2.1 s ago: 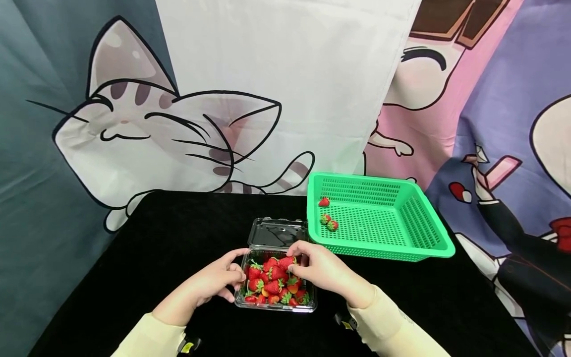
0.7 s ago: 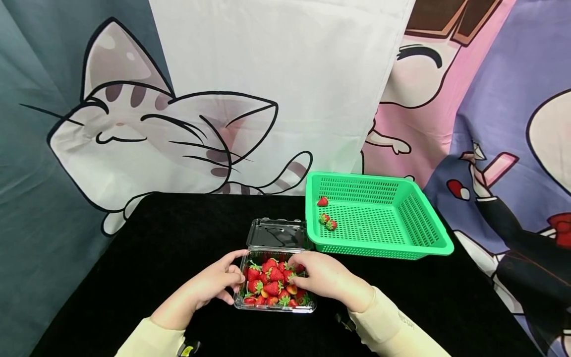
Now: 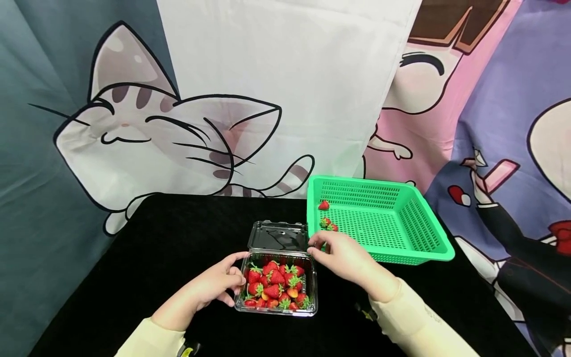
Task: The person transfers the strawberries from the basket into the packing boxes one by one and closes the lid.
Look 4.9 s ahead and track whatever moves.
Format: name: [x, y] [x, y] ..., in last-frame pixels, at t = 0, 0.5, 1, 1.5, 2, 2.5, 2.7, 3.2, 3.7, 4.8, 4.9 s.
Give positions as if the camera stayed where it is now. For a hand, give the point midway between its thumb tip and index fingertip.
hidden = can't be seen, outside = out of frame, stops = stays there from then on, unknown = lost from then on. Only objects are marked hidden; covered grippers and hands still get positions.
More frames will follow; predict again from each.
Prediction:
red strawberry: [324, 205] [324, 205] [324, 205] [324, 205] [324, 205] [326, 212] [325, 213] [327, 197] [324, 185] [267, 280] [266, 281]
right hand: [308, 250] [332, 203] [344, 182] [329, 204] [321, 206] [327, 213] [327, 217] [328, 200] [322, 190] [264, 283] [262, 284]

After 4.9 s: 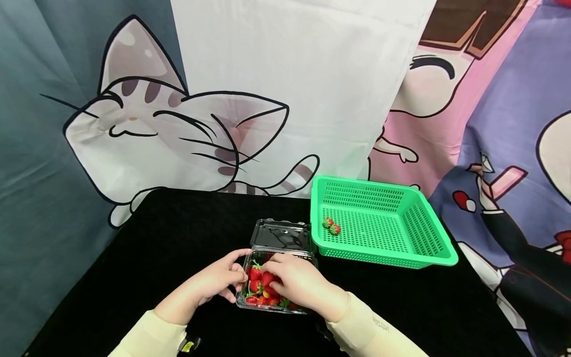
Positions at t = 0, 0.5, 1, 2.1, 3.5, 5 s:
red strawberry: [328, 222] [328, 222] [328, 222] [328, 222] [328, 223] [315, 208]
right hand: [264, 281] [260, 281] [265, 279] [335, 215] [327, 221] [311, 214]

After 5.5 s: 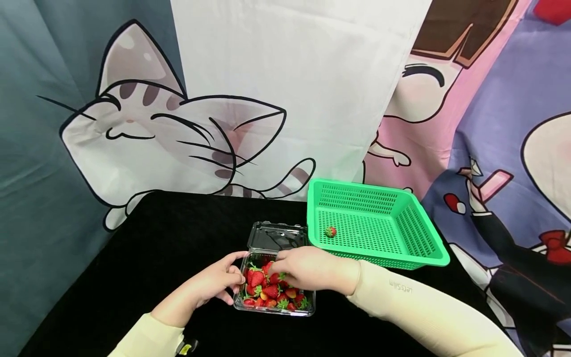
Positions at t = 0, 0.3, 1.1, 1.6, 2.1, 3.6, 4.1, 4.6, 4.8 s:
red strawberry: [275, 277] [267, 293] [262, 297] stops
red strawberry: [331, 232] [331, 232] [331, 232] [331, 232] [331, 232] [330, 230] [333, 208] [331, 199] [317, 213]
right hand: [276, 279] [268, 296] [270, 293] [295, 249] [326, 201] [328, 232] [329, 212] [328, 202] [315, 219]

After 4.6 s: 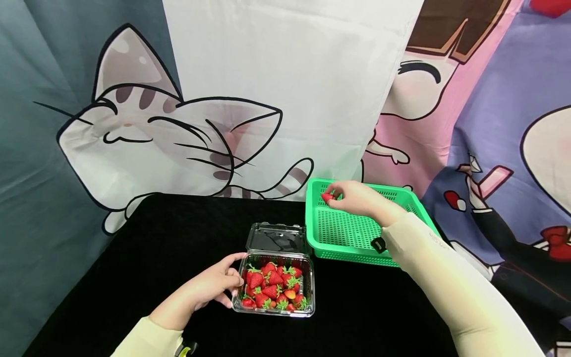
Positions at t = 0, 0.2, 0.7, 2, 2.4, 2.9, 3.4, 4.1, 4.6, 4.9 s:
red strawberry: [328, 198] [314, 213] [286, 276] [288, 280] hidden hidden hidden hidden hidden hidden
left hand: [243, 271] [243, 270] [244, 270] [241, 267] [239, 264] [237, 261] [236, 260] [232, 263] [230, 274] [229, 277]
right hand: [325, 202] [312, 219] [286, 279] [306, 272] [306, 267] [302, 262] [302, 261] [306, 266] [305, 276] [305, 284]

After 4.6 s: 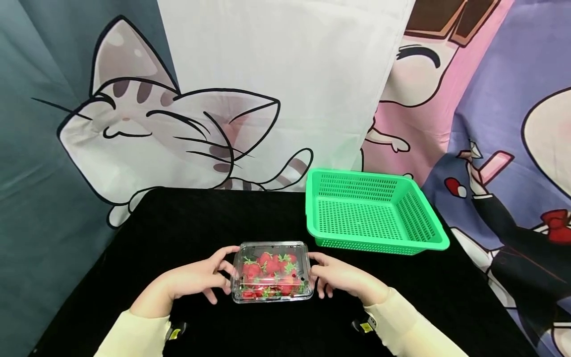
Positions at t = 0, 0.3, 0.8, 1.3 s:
right hand: [306, 266] [306, 273] stops

